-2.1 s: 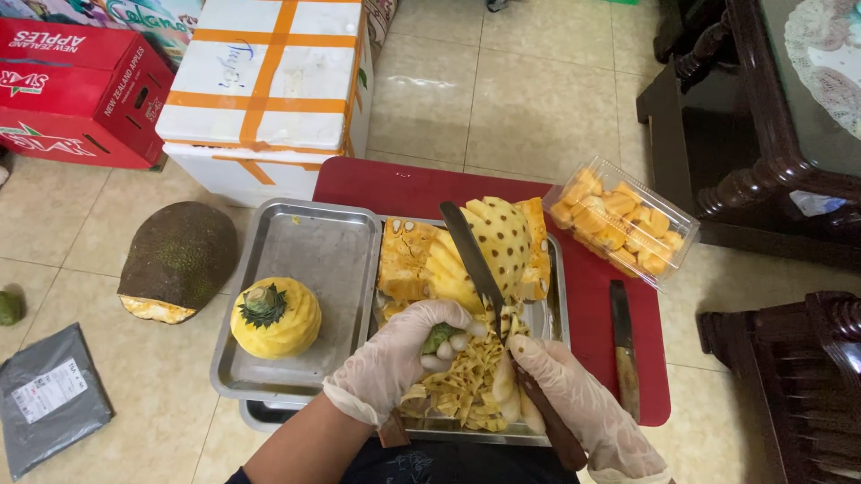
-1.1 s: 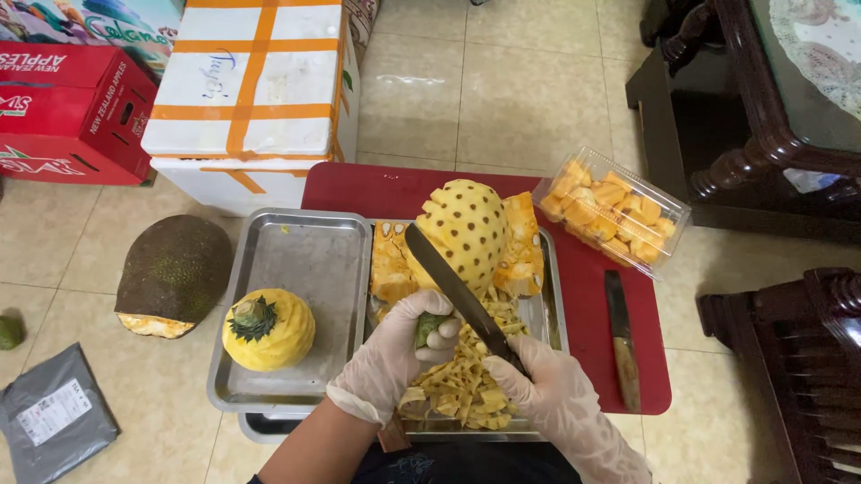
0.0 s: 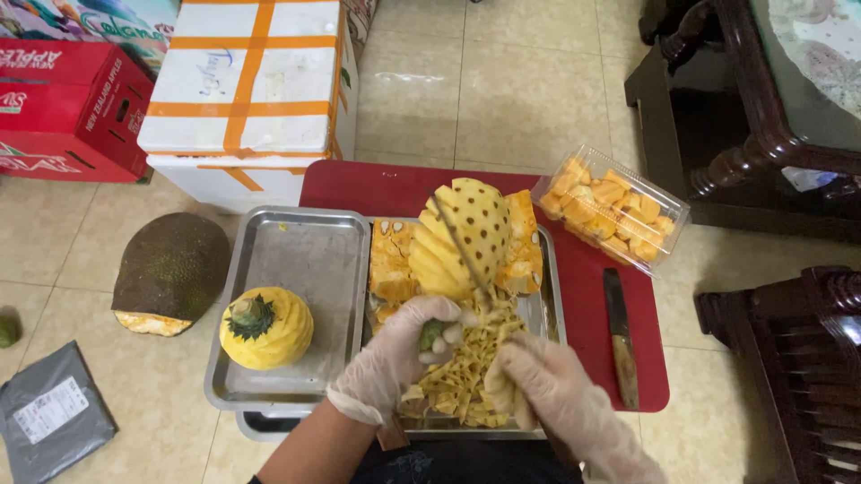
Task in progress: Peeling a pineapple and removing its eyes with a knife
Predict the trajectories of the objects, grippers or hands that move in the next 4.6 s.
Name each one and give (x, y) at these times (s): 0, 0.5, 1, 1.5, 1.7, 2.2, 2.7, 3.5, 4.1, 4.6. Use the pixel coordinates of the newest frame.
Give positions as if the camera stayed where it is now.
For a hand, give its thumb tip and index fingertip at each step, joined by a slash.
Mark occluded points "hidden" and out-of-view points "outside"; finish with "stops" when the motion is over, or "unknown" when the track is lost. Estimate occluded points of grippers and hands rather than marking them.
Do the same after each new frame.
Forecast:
large peeled pineapple: (461, 241) (468, 243) (476, 251) (464, 240) (467, 237) (467, 236) (455, 233) (462, 239) stops
long dark knife with brown handle: (490, 304) (504, 317) (500, 313) (512, 321) (498, 331) (499, 331) (485, 308) (505, 320) (545, 302) (506, 326)
left hand: (459, 315)/(470, 324) (453, 313)/(473, 324) (457, 325)/(472, 339) (455, 306)/(474, 316) (453, 303)/(466, 312) (453, 299)/(465, 311) (456, 297)/(462, 305) (443, 304)/(455, 313) (455, 318)/(468, 325) (442, 326)/(447, 309)
right hand: (500, 347)/(491, 380) (518, 323)/(498, 378) (512, 312)/(494, 376) (511, 346)/(510, 370) (497, 353)/(489, 342) (499, 354)/(486, 338) (482, 327)/(492, 354) (512, 336)/(500, 387) (543, 330)/(524, 354) (508, 352)/(504, 350)

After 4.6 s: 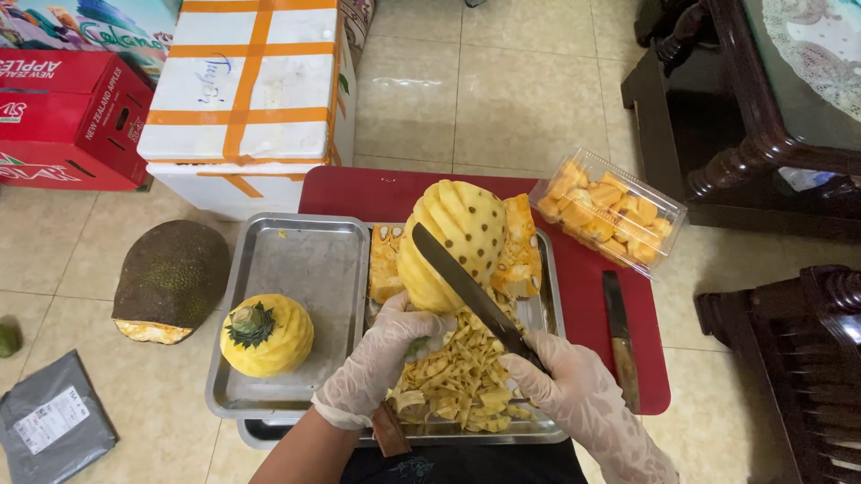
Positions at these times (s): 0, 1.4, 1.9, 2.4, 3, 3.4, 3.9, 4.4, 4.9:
large peeled pineapple: (452, 246) (465, 260) (464, 252) (473, 265) (476, 270) (476, 269) (471, 266) (451, 272) (461, 295)
long dark knife with brown handle: (503, 329) (500, 328) (517, 317) (523, 332) (516, 329) (516, 329) (519, 302) (534, 299) (526, 305)
left hand: (440, 330)/(444, 313) (455, 344)/(447, 334) (460, 325)/(452, 304) (445, 346)/(458, 339) (451, 357)/(451, 343) (460, 357)/(454, 339) (456, 335)/(456, 309) (444, 350)/(438, 330) (451, 370)/(446, 345)
right hand: (504, 356)/(501, 353) (503, 354)/(489, 336) (524, 354)/(512, 392) (545, 344)/(511, 400) (528, 340)/(504, 378) (524, 339)/(502, 392) (529, 311)/(505, 360) (553, 293)/(520, 343) (545, 289)/(508, 343)

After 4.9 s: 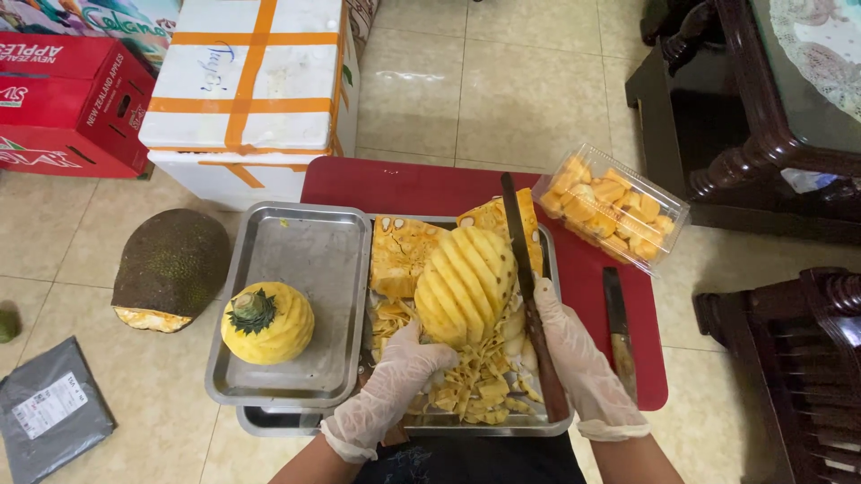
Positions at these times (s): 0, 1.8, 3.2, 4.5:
large peeled pineapple: (464, 285) (459, 264) (447, 274) (454, 283)
long dark knife with brown handle: (530, 296) (517, 342) (477, 346) (506, 366)
left hand: (454, 359)/(448, 335) (458, 326)/(445, 288) (431, 335)/(418, 304) (428, 359)/(432, 342)
right hand: (549, 281)/(511, 333) (517, 377)/(515, 355) (475, 386)/(475, 359) (522, 380)/(488, 433)

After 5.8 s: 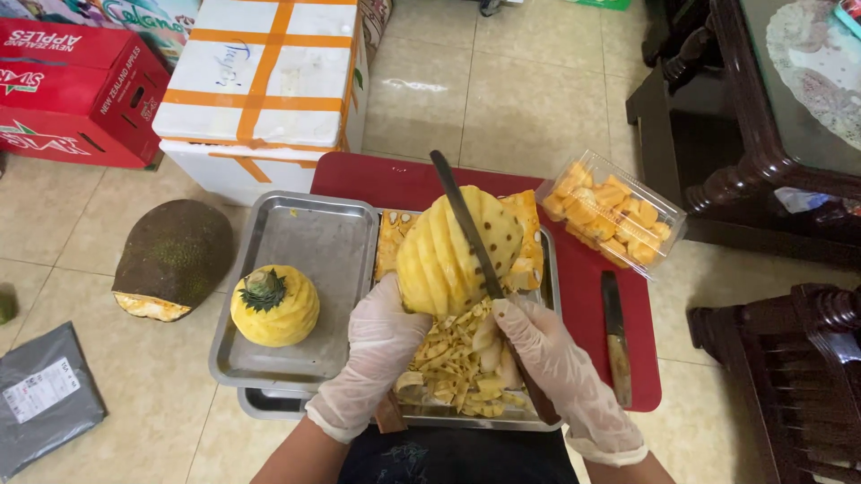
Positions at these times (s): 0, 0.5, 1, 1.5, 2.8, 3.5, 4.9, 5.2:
long dark knife with brown handle: (494, 290) (515, 315) (508, 325) (507, 328) (517, 304) (514, 309) (534, 301) (534, 303)
left hand: (429, 303)/(415, 289) (452, 318)/(453, 299) (443, 317)/(440, 302) (441, 316)/(438, 301) (448, 308)/(440, 278) (440, 308)/(438, 282) (461, 306)/(448, 285) (462, 310)/(452, 286)
right hand: (497, 302)/(476, 344) (516, 355)/(509, 359) (509, 362)/(507, 341) (506, 360)/(504, 333) (516, 337)/(504, 348) (513, 341)/(502, 325) (556, 310)/(509, 361) (555, 310)/(507, 362)

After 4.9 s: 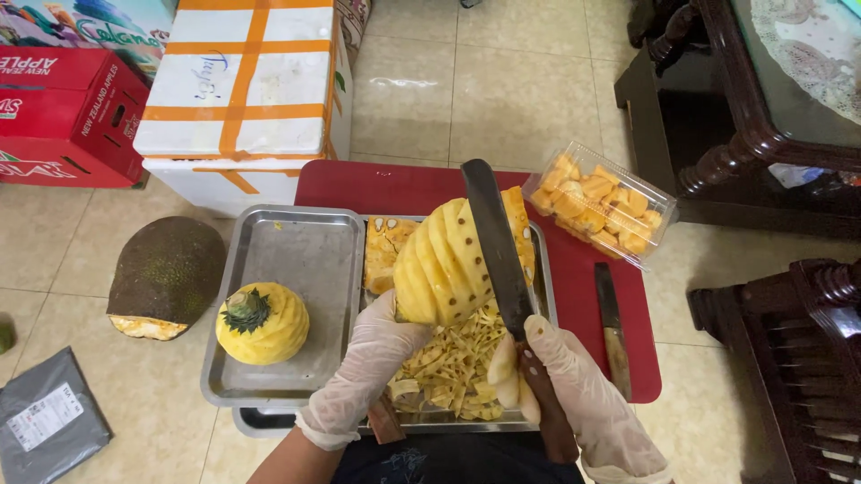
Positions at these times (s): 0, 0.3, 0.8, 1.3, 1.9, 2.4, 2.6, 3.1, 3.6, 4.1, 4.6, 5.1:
large peeled pineapple: (448, 262) (448, 263) (446, 264) (440, 257) (439, 259) (439, 260) (447, 259) (440, 257) (437, 262) (455, 280) (452, 255) (453, 257)
long dark knife with brown handle: (515, 311) (515, 312) (509, 307) (548, 283) (502, 308) (494, 303) (496, 283) (521, 306) (513, 308) (522, 282) (546, 338) (518, 327)
left hand: (446, 316)/(433, 293) (446, 320)/(435, 296) (425, 322)/(424, 303) (414, 313)/(410, 288) (431, 310)/(421, 279) (430, 310)/(422, 280) (432, 303)/(422, 273) (434, 318)/(426, 283) (422, 323)/(420, 291) (428, 328)/(424, 301) (430, 327)/(430, 303) (432, 340)/(435, 305)
right hand: (537, 320)/(493, 373) (535, 320)/(491, 375) (522, 312)/(485, 366) (552, 306)/(515, 340) (501, 339)/(495, 345) (496, 338)/(486, 345) (496, 321)/(492, 351) (540, 313)/(493, 370) (532, 307)/(489, 369) (544, 282)/(496, 330) (537, 346)/(537, 333) (518, 359)/(512, 350)

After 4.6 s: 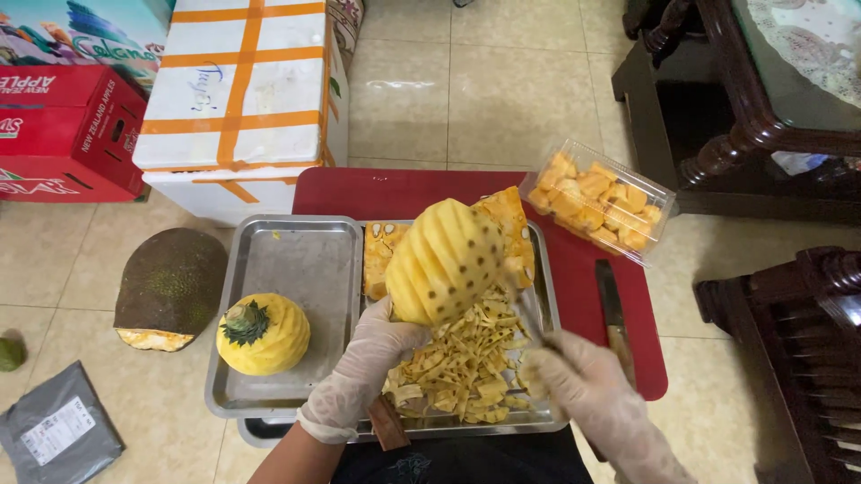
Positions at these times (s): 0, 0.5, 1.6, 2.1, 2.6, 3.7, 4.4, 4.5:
long dark knife with brown handle: (541, 343) (511, 333) (530, 332) (521, 337) (516, 336) (487, 346) (489, 339) (488, 337)
left hand: (425, 335)/(425, 311) (426, 349)/(429, 313) (423, 353)/(431, 321) (417, 360)/(424, 333) (416, 360)/(423, 327) (417, 345)/(424, 323) (426, 348)/(430, 327) (423, 350)/(429, 331)
right hand: (531, 352)/(532, 338) (512, 366)/(507, 356) (558, 342)/(506, 401) (542, 343)/(496, 401) (534, 342)/(495, 401) (489, 377)/(487, 362) stops

